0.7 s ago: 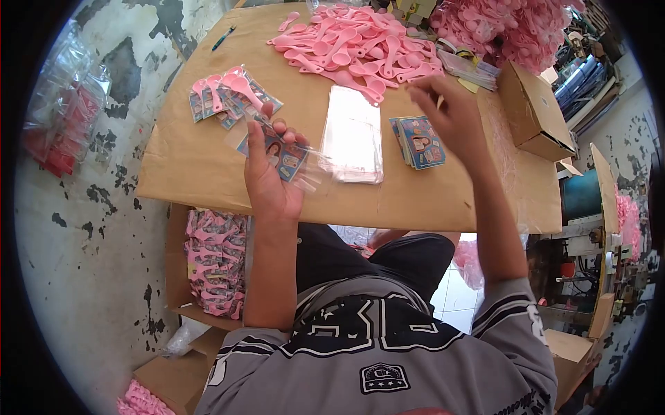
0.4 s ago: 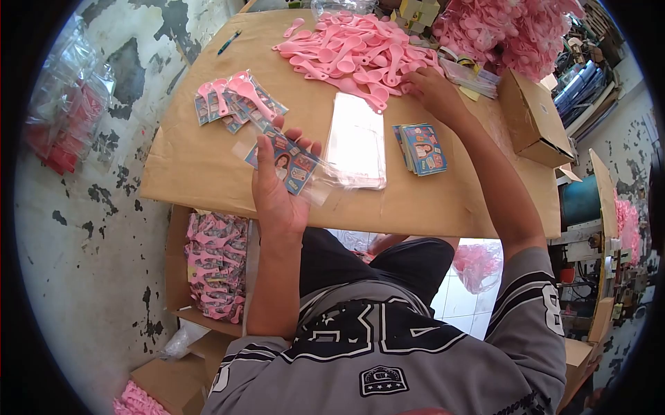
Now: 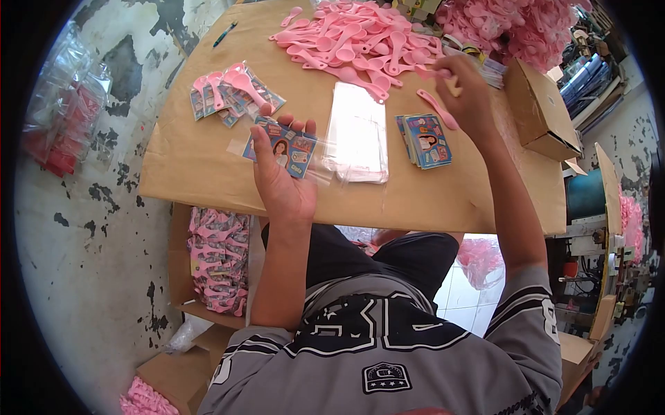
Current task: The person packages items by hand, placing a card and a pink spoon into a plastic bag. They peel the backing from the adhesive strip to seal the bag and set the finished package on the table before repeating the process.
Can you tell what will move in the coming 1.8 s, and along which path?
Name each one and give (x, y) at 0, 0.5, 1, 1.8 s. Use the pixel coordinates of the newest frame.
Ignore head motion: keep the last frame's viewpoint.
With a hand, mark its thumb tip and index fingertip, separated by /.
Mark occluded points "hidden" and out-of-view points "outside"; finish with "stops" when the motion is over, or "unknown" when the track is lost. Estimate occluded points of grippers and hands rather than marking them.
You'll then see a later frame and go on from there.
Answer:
clear plastic bag with blue picture card: (285, 149) (316, 145) (357, 166) (383, 174)
pink plastic spoon: (431, 73) (367, 164) (346, 147) (383, 158)
left hand: (251, 131)/(268, 109) (282, 126)/(297, 101) (334, 132)/(353, 116) (353, 129)/(381, 121)
right hand: (437, 81)/(436, 70) (409, 179)/(405, 172) (378, 185)/(397, 165) (398, 186)/(388, 162)

